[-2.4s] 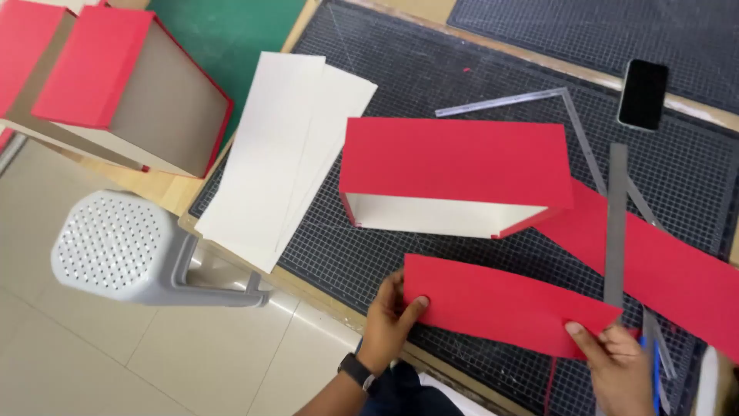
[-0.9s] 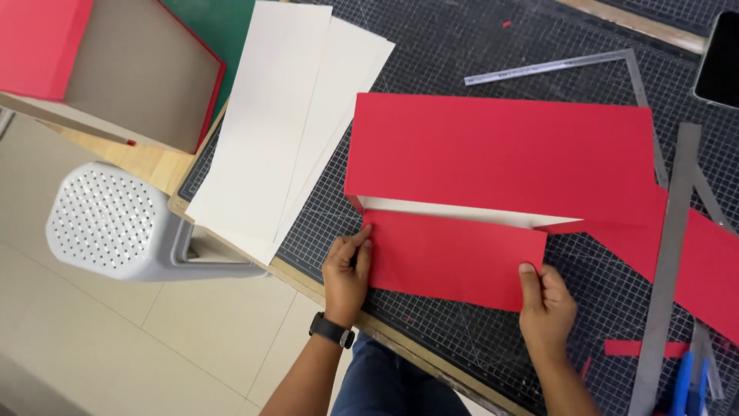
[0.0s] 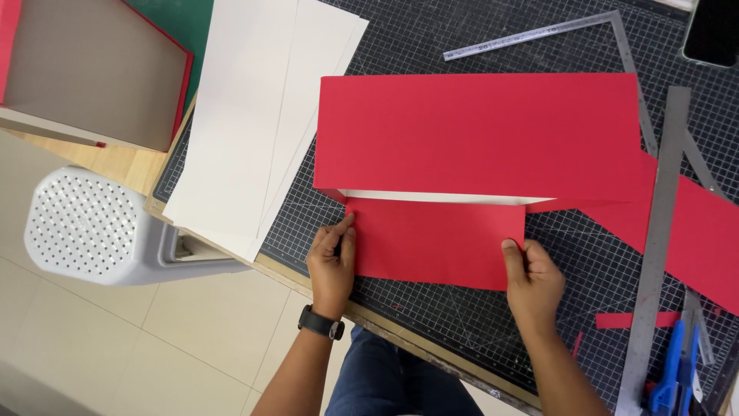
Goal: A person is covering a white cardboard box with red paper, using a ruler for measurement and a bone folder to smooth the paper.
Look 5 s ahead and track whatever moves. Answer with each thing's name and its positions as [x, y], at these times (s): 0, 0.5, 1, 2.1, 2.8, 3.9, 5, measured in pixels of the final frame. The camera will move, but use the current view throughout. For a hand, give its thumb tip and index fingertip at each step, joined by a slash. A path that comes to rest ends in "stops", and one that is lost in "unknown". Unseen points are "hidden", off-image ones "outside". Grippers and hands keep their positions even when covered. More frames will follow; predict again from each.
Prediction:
left hand: [348, 232]/[350, 216] [350, 231]/[352, 217] [350, 231]/[352, 218] [350, 232]/[351, 217] [348, 231]/[352, 220] [348, 204]/[343, 204] [354, 208]/[345, 202]
right hand: [507, 245]/[501, 254] [502, 246]/[519, 231] [500, 246]/[514, 228] [500, 243]/[514, 224] stops

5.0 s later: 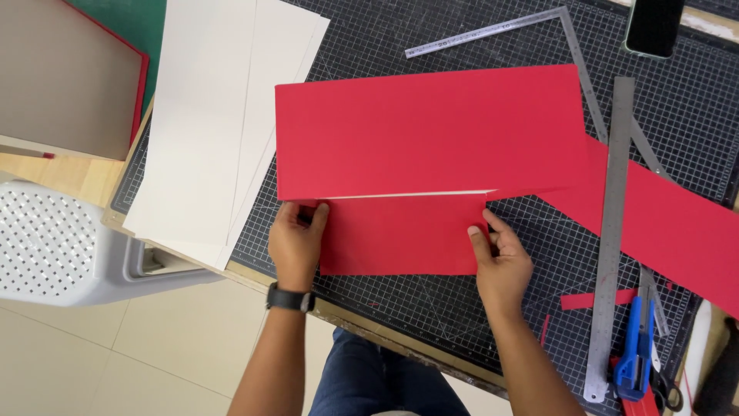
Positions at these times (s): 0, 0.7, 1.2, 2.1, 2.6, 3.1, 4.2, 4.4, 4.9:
red paper sheet: [403, 235] [402, 242] [403, 245] [402, 250] [406, 254] [406, 256] [402, 242] stops
left hand: [323, 210]/[314, 205] [454, 207]/[493, 94] [444, 207]/[488, 102] [450, 213]/[483, 104] [453, 213]/[485, 103] [452, 211]/[486, 103] [260, 189]/[252, 180] [318, 246]/[309, 234] [325, 232]/[320, 230]

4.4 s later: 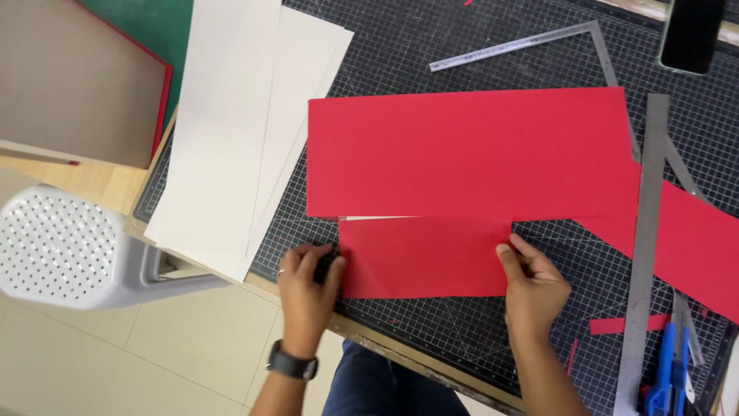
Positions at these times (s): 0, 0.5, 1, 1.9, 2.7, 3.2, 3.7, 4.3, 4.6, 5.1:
red paper sheet: [424, 257] [428, 255] [427, 254] [424, 253] [422, 256] [424, 253] [422, 255] [389, 252] [386, 258] [389, 263]
left hand: [340, 260]/[331, 248] [347, 245]/[341, 244] [344, 232]/[335, 231] [340, 226]/[337, 227] [342, 224]/[338, 226] [346, 218]/[339, 224] [346, 216]/[337, 226] [496, 206]/[494, 201] stops

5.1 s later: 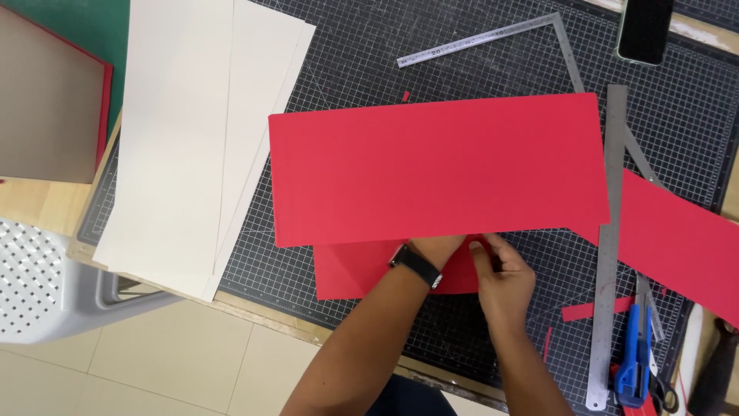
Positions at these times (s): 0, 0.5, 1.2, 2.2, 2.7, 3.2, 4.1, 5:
red paper sheet: [365, 265] [367, 263] [387, 260] [382, 300] stops
red-covered box with white interior: [439, 170] [436, 177] [436, 177] [436, 177] [436, 177] [450, 178] [447, 183] [440, 178]
white bone folder: [691, 354] [691, 354] [691, 354] [679, 333] [593, 323] [473, 309] [367, 297] [414, 295]
left hand: [470, 201]/[465, 202] [461, 200]/[454, 206] [458, 198]/[450, 209] [502, 290]/[511, 271] [340, 224]/[361, 165] [350, 208]/[362, 139] [352, 221]/[366, 156] [350, 217]/[362, 156]
right hand: [472, 245]/[480, 229] [475, 246]/[482, 229] [536, 316]/[551, 291] [672, 343]/[696, 349] unknown

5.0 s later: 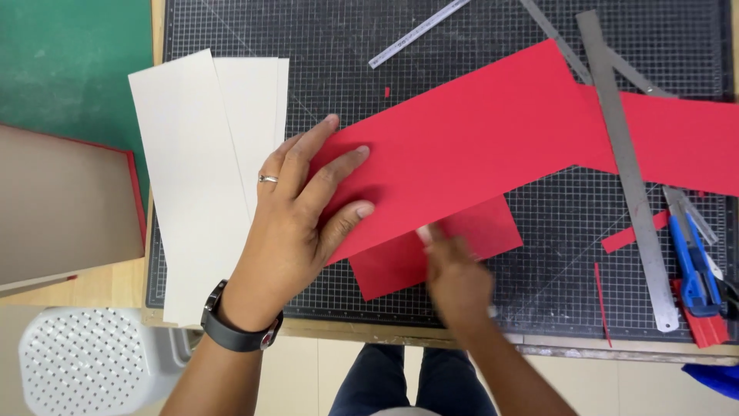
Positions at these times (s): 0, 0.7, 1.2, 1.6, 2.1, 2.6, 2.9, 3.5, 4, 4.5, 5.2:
red-covered box with white interior: [436, 150] [435, 160] [435, 159] [441, 161] [443, 153] [453, 150] [454, 157] [457, 153] [452, 157] [452, 156] [442, 162]
white bone folder: [453, 266] [502, 233] [507, 229] [448, 254] [456, 248] [398, 270] [393, 277] [370, 295] [451, 251] [479, 238] [502, 231]
left hand: [368, 205]/[362, 152] [367, 207]/[364, 153] [366, 210]/[365, 153] [367, 215]/[361, 157] [377, 219]/[366, 155] [380, 222]/[367, 157] [381, 223]/[367, 161] [384, 219]/[369, 156] [380, 220]/[368, 160] stops
right hand: [434, 253]/[430, 241] [495, 231]/[502, 200] [496, 228]/[507, 199] [445, 245]/[456, 211] [445, 250]/[450, 219] [397, 271]/[403, 238] [386, 274]/[392, 242] [369, 280]/[363, 252] [438, 252]/[443, 225] [476, 237]/[486, 205] [491, 220]/[502, 192]

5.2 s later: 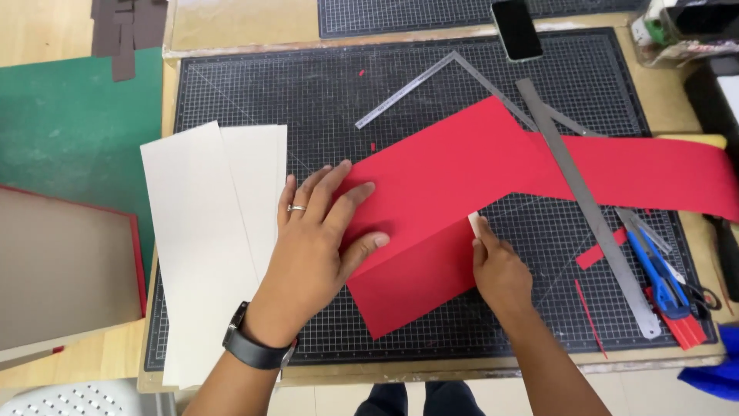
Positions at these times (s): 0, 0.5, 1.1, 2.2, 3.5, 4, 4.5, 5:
white bone folder: [487, 246] [485, 250] [486, 251] [373, 309] [419, 279] [444, 250] [552, 221] [627, 227]
left hand: [384, 233]/[369, 182] [386, 234]/[371, 181] [389, 238]/[373, 187] [395, 236]/[374, 191] [427, 239]/[394, 184] [438, 247]/[395, 182] [440, 250]/[400, 184] [428, 256]/[409, 141]
right hand: [476, 241]/[482, 217] [473, 244]/[479, 219] [465, 256]/[470, 228] [374, 315]/[370, 286] [404, 280]/[376, 274] [426, 256]/[396, 253] [535, 215]/[503, 201] [592, 224]/[628, 218]

